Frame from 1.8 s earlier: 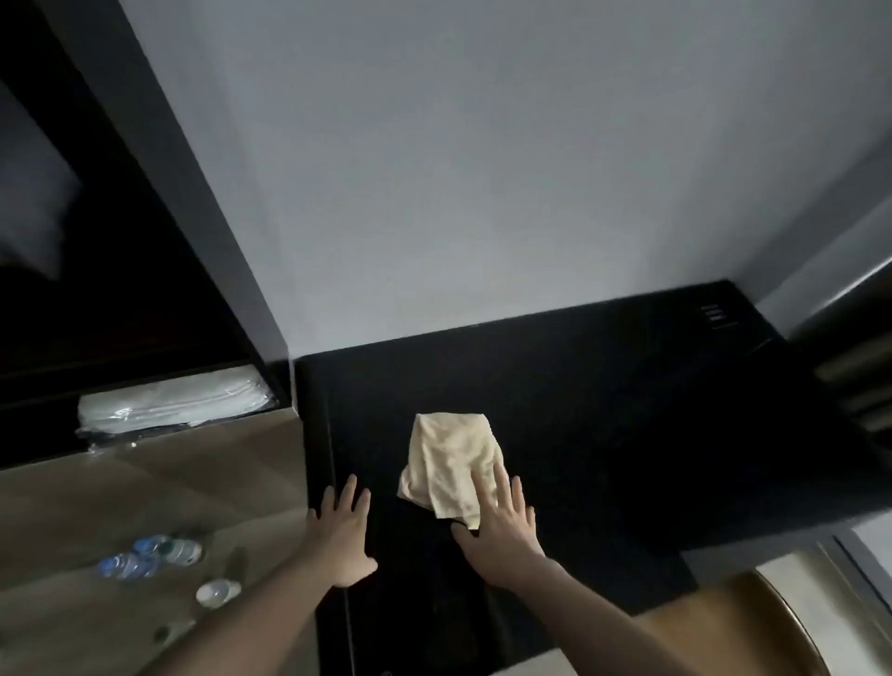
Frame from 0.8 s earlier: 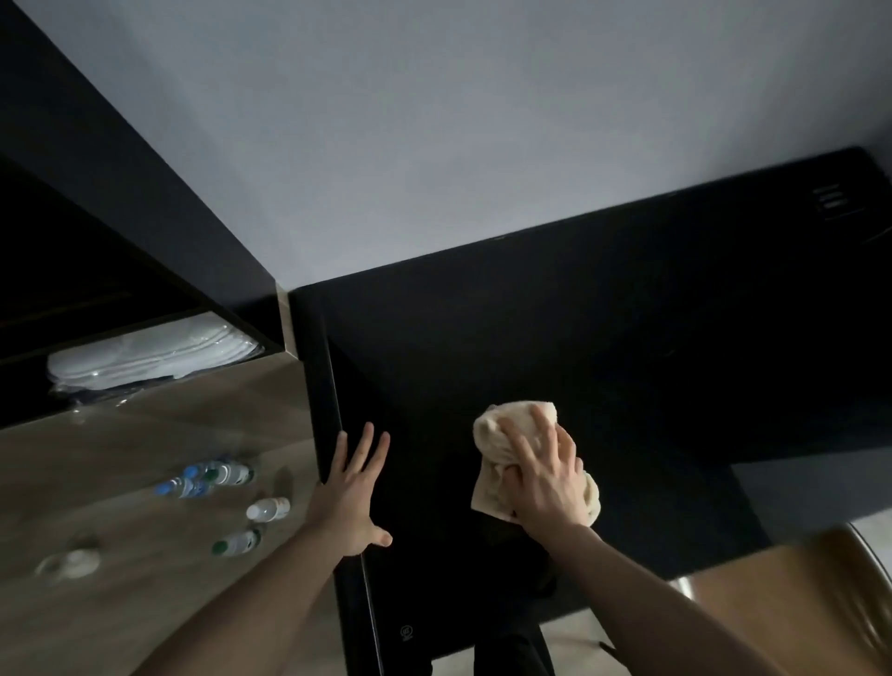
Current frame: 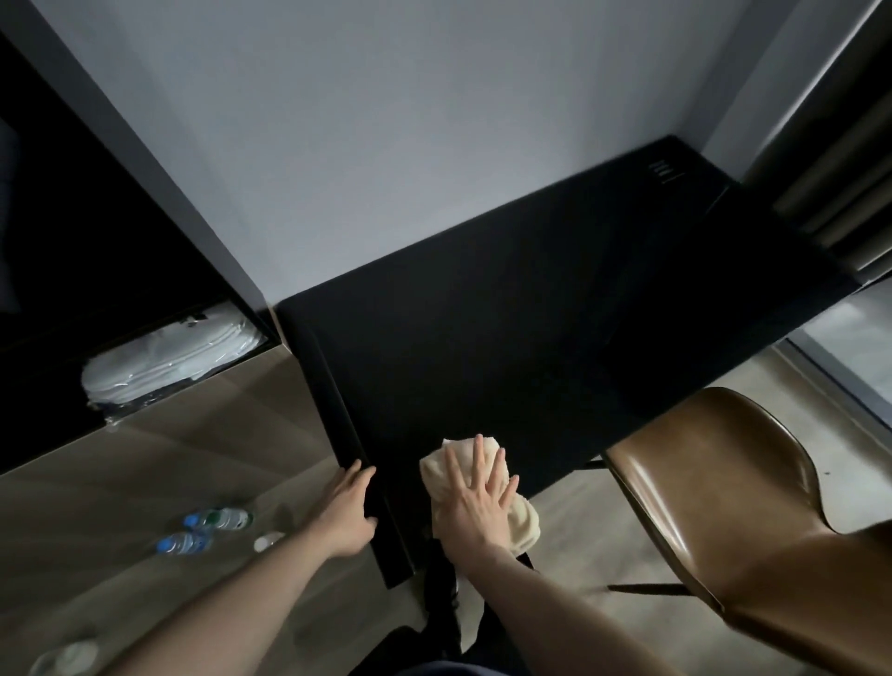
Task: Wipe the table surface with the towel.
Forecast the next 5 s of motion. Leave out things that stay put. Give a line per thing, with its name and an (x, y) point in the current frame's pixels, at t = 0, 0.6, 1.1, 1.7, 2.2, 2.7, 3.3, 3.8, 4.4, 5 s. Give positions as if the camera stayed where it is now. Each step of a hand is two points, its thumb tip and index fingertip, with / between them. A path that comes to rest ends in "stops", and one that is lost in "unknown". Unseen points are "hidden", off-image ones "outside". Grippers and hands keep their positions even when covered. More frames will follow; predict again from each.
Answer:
cream towel: (475, 492) (476, 493) (492, 472) (580, 411) (723, 343) (834, 278) (782, 310) (746, 328) (839, 268) (768, 315)
left hand: (373, 513)/(371, 461) (369, 494)/(386, 449) (397, 467)/(410, 418) (453, 428)/(466, 373) (574, 363)/(573, 309) (626, 342)/(613, 282) stops
right hand: (445, 503)/(453, 443) (435, 512)/(461, 457) (451, 479)/(480, 437) (540, 411)/(570, 384) (683, 342)/(710, 321) (789, 282)/(814, 265) (740, 313)/(766, 295) (703, 335)/(728, 312) (795, 272)/(822, 258) (725, 320)/(749, 299)

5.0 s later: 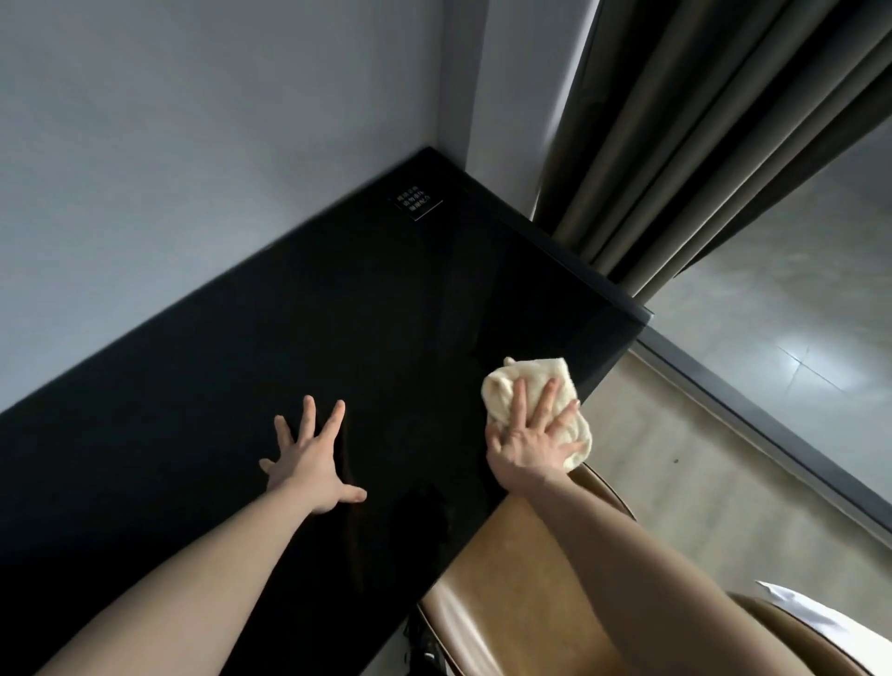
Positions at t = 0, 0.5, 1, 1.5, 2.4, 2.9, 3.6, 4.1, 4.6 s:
cream towel: (535, 413) (458, 517) (512, 431) (611, 316) (483, 469) (348, 626) outside outside outside
left hand: (365, 494)/(340, 400) (329, 555)/(313, 458) (348, 465)/(331, 377) (350, 457)/(339, 361) (309, 545)/(304, 471) outside/(68, 672) outside outside outside
right hand: (489, 426)/(517, 385) (409, 542)/(441, 481) (463, 442)/(495, 395) (568, 328)/(593, 294) (434, 494)/(463, 441) outside/(329, 594) outside outside outside

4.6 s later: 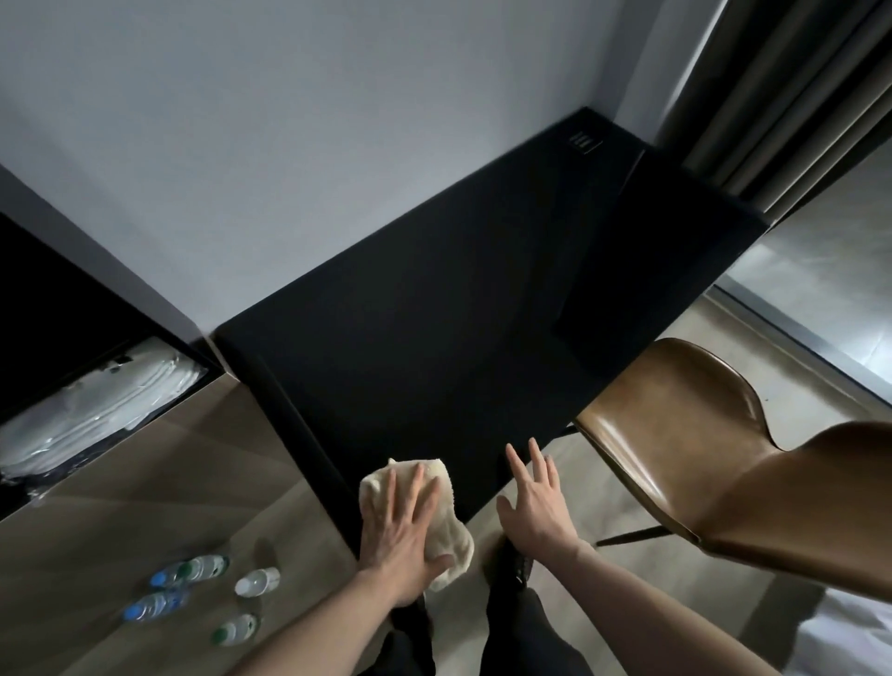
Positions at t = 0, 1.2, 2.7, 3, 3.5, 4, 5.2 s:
cream towel: (413, 520) (409, 442) (641, 249) (670, 223) (695, 194) (696, 198) (698, 173)
left hand: (455, 549)/(432, 473) (444, 431)/(401, 403) (665, 257)/(652, 222) (697, 229)/(683, 197) (719, 198)/(711, 168) (720, 202)/(714, 172) (620, 224)/(606, 201)
right hand: (502, 496)/(513, 445) (539, 416)/(545, 372) (712, 235)/(725, 226) (723, 233)/(730, 220) (725, 233)/(733, 217) (732, 237)/(742, 218) (678, 173)/(699, 154)

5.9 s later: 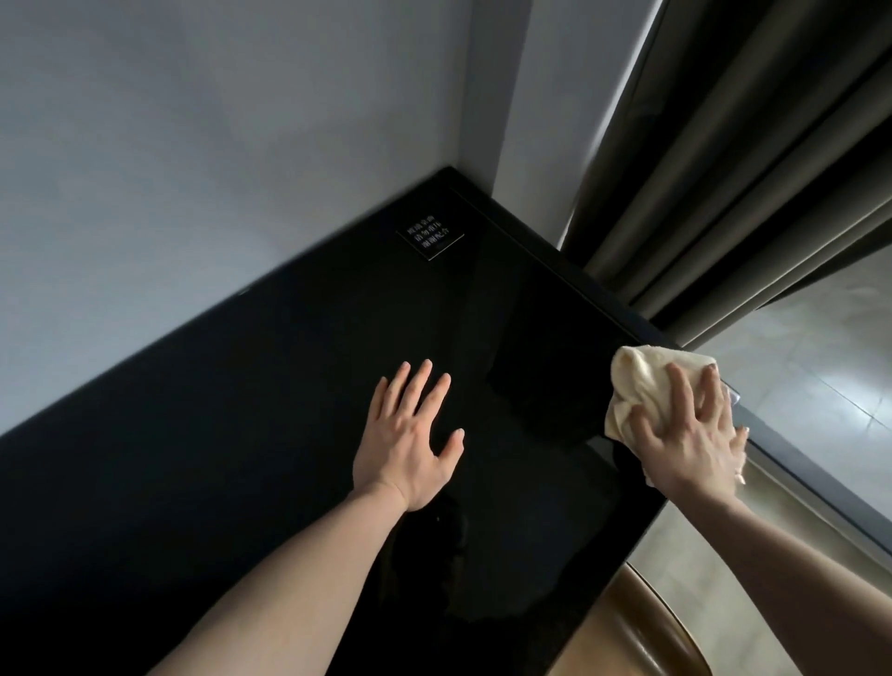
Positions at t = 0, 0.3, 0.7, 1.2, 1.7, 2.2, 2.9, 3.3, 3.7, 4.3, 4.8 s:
cream towel: (670, 413) (601, 353) (575, 314) (545, 403) (387, 544) outside outside outside outside outside outside
left hand: (459, 426)/(443, 371) (458, 428)/(444, 373) (459, 423)/(444, 370) (444, 430)/(445, 385) outside outside outside outside outside outside outside
right hand: (638, 411)/(670, 373) (566, 356)/(596, 316) (541, 323)/(564, 280) (510, 412)/(535, 363) (344, 567)/(378, 495) outside outside/(151, 661) outside outside outside outside

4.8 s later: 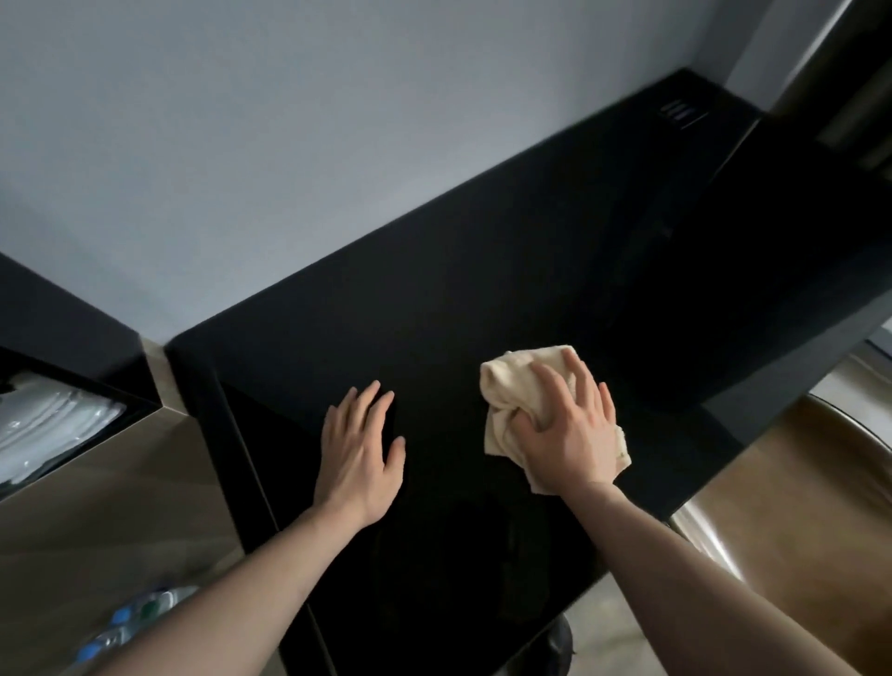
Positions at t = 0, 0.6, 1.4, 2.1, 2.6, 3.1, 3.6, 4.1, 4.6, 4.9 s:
cream towel: (549, 417) (675, 343) (675, 319) (710, 278) (833, 205) (853, 173) (777, 206) (812, 146) outside outside
left hand: (398, 436)/(387, 393) (525, 351)/(488, 319) (525, 359)/(487, 327) (608, 272)/(589, 244) (637, 241)/(615, 219) stops
right hand: (519, 416)/(533, 372) (643, 335)/(665, 300) (648, 321)/(665, 273) (682, 277)/(701, 237) (809, 197)/(838, 170) (831, 166)/(860, 141) (752, 204)/(767, 173) (793, 136)/(817, 118) (876, 199)/outside (889, 182)/outside

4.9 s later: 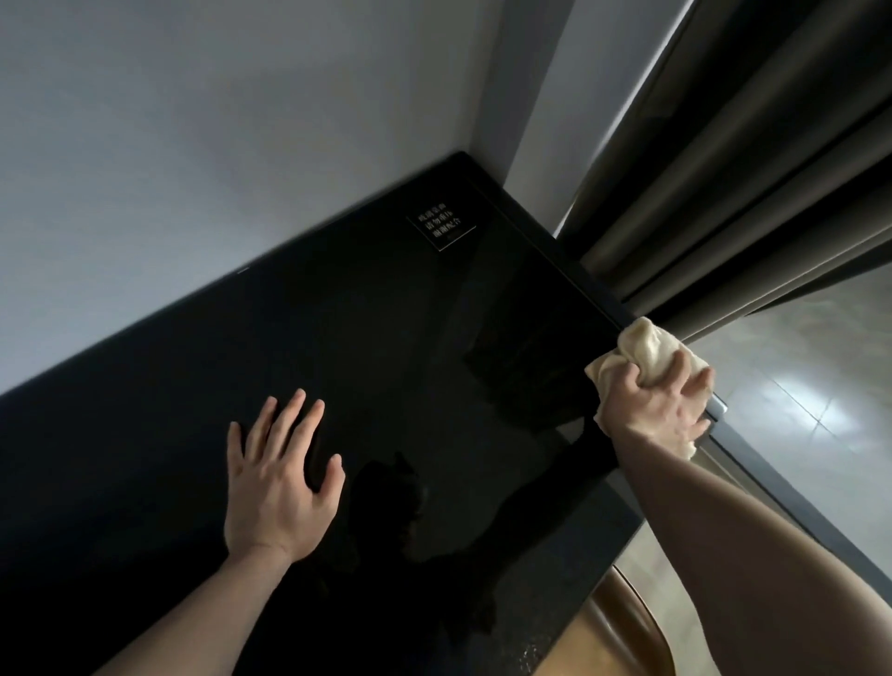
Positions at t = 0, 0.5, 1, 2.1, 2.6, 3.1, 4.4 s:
cream towel: (648, 383) (555, 308) (596, 423) (499, 447) (343, 652) outside outside
left hand: (333, 456)/(317, 407) (332, 453)/(315, 404) (334, 453)/(316, 403) (329, 468)/(321, 409) outside/(0, 636) outside outside
right hand: (632, 367)/(679, 353) (533, 302)/(561, 270) (566, 423)/(585, 369) (470, 442)/(506, 394) (303, 651)/(345, 578) outside/(241, 671) outside

